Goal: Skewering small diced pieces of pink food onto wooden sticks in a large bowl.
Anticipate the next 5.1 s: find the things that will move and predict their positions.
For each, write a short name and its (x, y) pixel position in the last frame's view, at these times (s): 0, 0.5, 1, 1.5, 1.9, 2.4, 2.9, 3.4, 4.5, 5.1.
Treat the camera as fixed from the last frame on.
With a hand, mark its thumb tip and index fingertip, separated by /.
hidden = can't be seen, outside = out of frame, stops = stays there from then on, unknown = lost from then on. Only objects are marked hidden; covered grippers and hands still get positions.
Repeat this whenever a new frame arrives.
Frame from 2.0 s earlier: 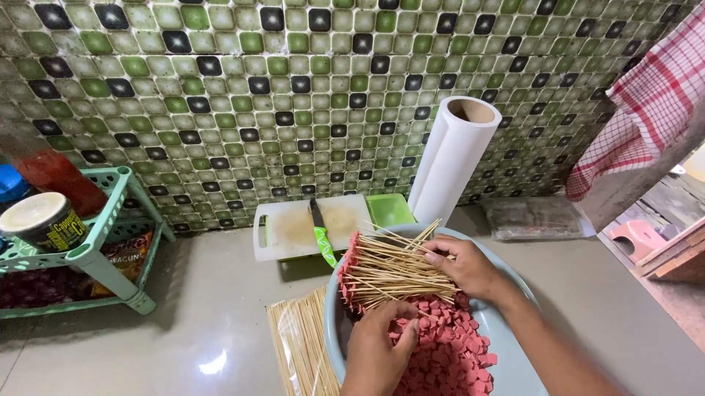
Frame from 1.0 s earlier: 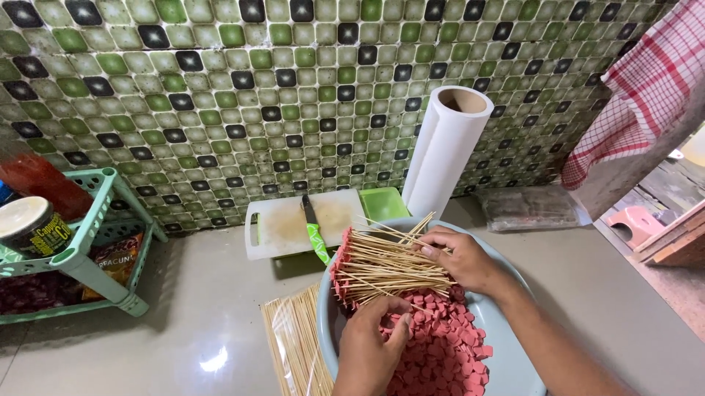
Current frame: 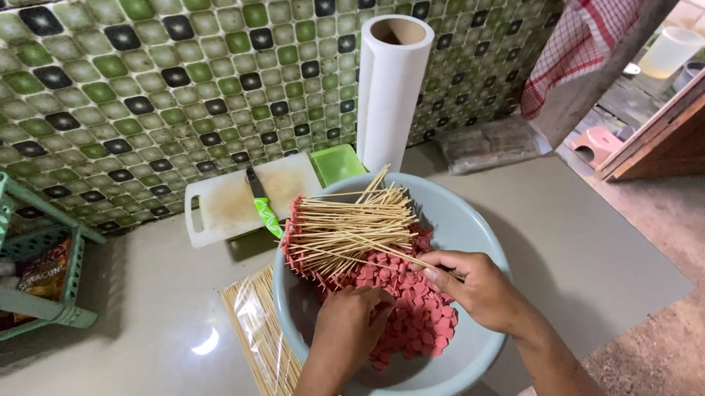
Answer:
wooden skewer: (405, 256) (415, 268) (413, 267) (411, 275) (418, 274) (410, 284) (408, 291) (406, 291) (408, 286) (411, 287)
left hand: (388, 310)/(389, 305) (393, 331)/(390, 327) (382, 362)/(388, 352) (377, 355)/(379, 353) (376, 337)/(388, 334) (358, 272)/(358, 270) (349, 270)/(345, 257) (347, 273)/(344, 265) stops
right hand: (426, 270)/(412, 269) (441, 289)/(424, 284) (443, 291)/(428, 281) (446, 297)/(432, 289) (447, 296)/(431, 288) (441, 305)/(429, 292) (443, 311)/(440, 306) (438, 309)/(438, 309) stops

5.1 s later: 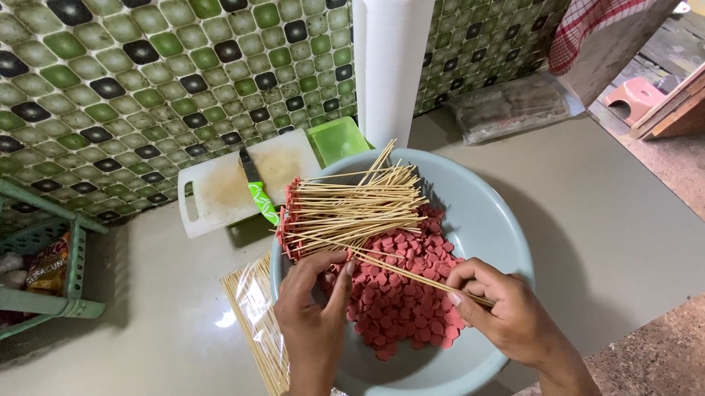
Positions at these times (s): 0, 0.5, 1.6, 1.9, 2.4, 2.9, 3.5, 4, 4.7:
wooden skewer: (419, 276) (420, 276) (416, 261) (396, 216) (341, 184) (341, 185) hidden hidden hidden
wooden skewer: hidden hidden hidden hidden hidden hidden hidden (387, 265) (406, 288)
small pink food piece: (349, 254) (350, 255) (361, 247) (343, 201) hidden hidden hidden hidden hidden
left hand: (351, 267)/(346, 258) (350, 270)/(346, 260) (357, 272)/(332, 258) (357, 270)/(356, 264) (376, 276)/(373, 275) (378, 277)/(375, 272) (391, 297)/(391, 295) (391, 327)/(389, 317) (390, 346)/(390, 310)
right hand: (450, 299)/(451, 297) (451, 298)/(451, 296) (451, 279)/(447, 284) (436, 230)/(436, 241) (365, 186)/(369, 188) (365, 185)/(366, 187) (404, 214)/(399, 217) (438, 285)/(422, 274) (457, 308)/(441, 294)

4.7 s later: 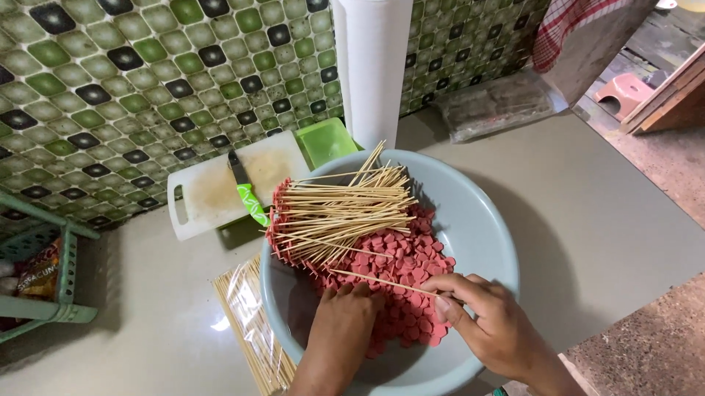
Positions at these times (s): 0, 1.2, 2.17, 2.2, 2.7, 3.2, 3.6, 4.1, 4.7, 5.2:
wooden skewer: (391, 284) (413, 281) (416, 278) (416, 278) (424, 279) (356, 221) (330, 192) hidden hidden hidden
small pink food piece: hidden (356, 262) (362, 261) (362, 261) (375, 261) hidden hidden hidden hidden hidden
left hand: (379, 342)/(379, 307) (358, 270)/(354, 260) (360, 272)/(360, 259) (361, 272)/(361, 260) (366, 275)/(364, 260) (380, 283)/(369, 280) (380, 286)/(373, 279) (382, 286)/(374, 280) (381, 282)/(374, 280) (352, 280)/(349, 278)
right hand: (439, 302)/(425, 289) (464, 305)/(448, 286) (462, 302)/(445, 281) (462, 301)/(444, 281) (462, 300)/(446, 282) (408, 226)/(407, 225) (354, 193)/(353, 191) (354, 196)/(352, 193) (363, 194)/(362, 193) (368, 279)/(362, 272)

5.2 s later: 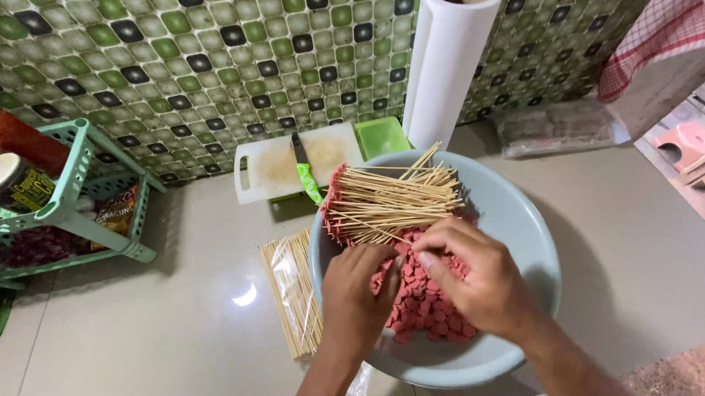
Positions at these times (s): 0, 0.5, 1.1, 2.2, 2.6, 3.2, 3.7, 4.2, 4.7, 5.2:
left hand: (399, 261)/(397, 258) (330, 351)/(332, 345) (307, 373)/(306, 361) (306, 372)/(298, 374) (306, 364)/(297, 372) (288, 366)/(285, 364) (287, 369)/(285, 361) (288, 371)/(285, 363) (290, 379)/(291, 371) (302, 395)/(309, 372)
right hand: (420, 258)/(414, 251) (348, 390)/(339, 381) (348, 393)/(338, 370) (339, 384)/(331, 352) (317, 352)/(314, 324) (302, 348)/(316, 335) (309, 348)/(321, 344) (310, 347)/(325, 342) (309, 341)/(322, 338) (317, 342)/(328, 341)

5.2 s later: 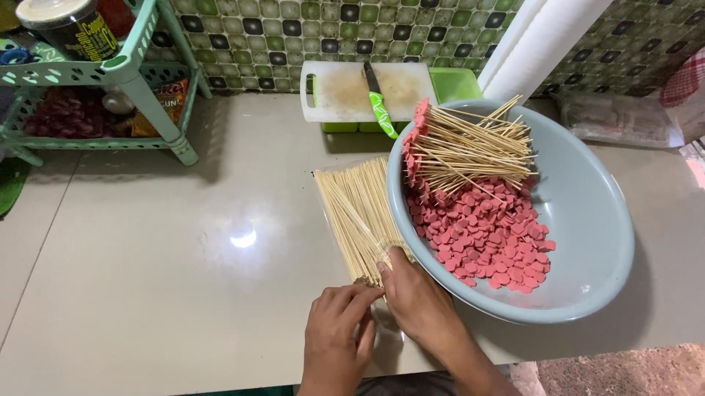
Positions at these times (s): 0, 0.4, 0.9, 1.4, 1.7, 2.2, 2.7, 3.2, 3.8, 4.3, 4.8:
bundle of wooden skewers: (361, 229) (360, 230) (368, 242) (388, 264) (409, 295) (457, 326) (473, 304) (485, 230) (502, 195) (531, 215) (548, 188)
left hand: (367, 316)/(382, 292) (374, 339)/(394, 304) (384, 341)/(392, 294) (374, 337)/(387, 286) (361, 335)/(386, 287) (363, 333)/(398, 293) (473, 308)/(456, 254) (434, 205)/(455, 200) (494, 177)/(510, 170) (523, 171)/(534, 187) (545, 169)/(554, 180)
right hand: (382, 269)/(392, 271) (378, 268)/(391, 268) (388, 284)/(394, 284) (414, 310)/(417, 323) (448, 348)/(459, 367) (503, 376)/(492, 386) (549, 353)/(504, 338) (625, 225)/(540, 230) (557, 212)/(516, 231) (553, 239)/(569, 266) (570, 210)/(532, 159)

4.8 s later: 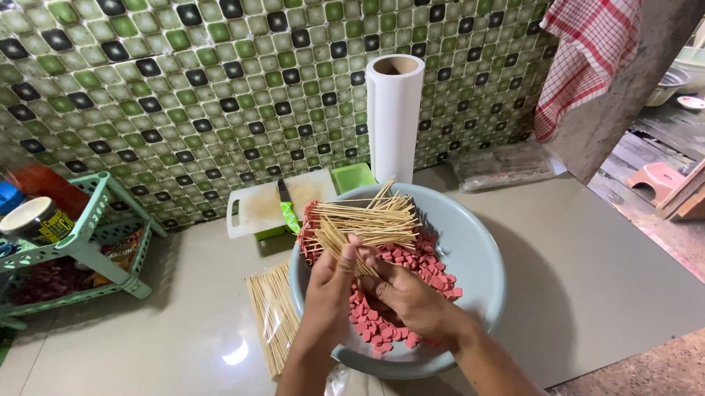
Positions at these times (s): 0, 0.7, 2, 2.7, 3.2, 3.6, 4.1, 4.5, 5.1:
bundle of wooden skewers: (355, 262) (391, 256) (398, 265) (414, 260) (399, 263) stops
small pink food piece: hidden hidden hidden (356, 241) (339, 237) stops
left hand: (350, 247)/(369, 252) (339, 253)/(358, 245) (376, 291)/(377, 290) (360, 249)/(356, 238) (342, 246)/(339, 234) (346, 249)/(341, 235) stops
right hand: (357, 277)/(338, 243) (393, 275)/(383, 282) (404, 285)/(395, 287) (408, 282)/(401, 276) (390, 286)/(384, 277) stops

